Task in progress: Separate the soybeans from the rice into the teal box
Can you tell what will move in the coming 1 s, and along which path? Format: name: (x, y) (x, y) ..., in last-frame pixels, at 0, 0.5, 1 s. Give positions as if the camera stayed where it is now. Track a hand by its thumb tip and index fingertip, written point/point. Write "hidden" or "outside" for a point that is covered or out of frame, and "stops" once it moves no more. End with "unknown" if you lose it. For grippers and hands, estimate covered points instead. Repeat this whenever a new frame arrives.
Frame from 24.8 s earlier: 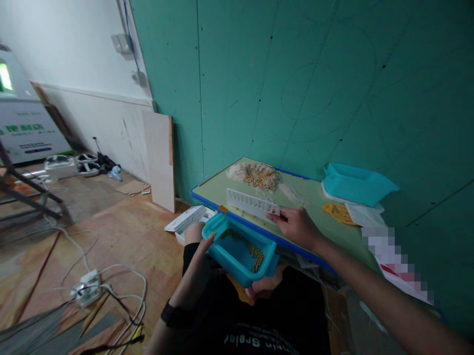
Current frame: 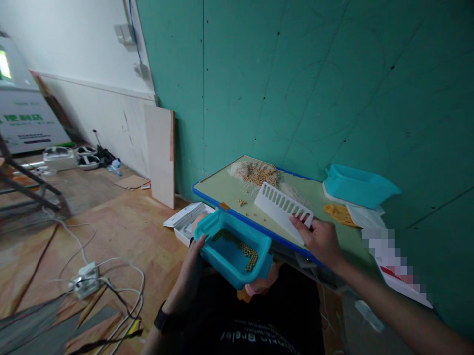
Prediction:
white slotted plastic scraper: (283, 212) (267, 219) (272, 207)
left hand: (275, 238)/(277, 237) (208, 233)/(213, 227) unknown
right hand: (291, 218)/(298, 237) (281, 229)/(274, 231) (282, 213)/(287, 228)

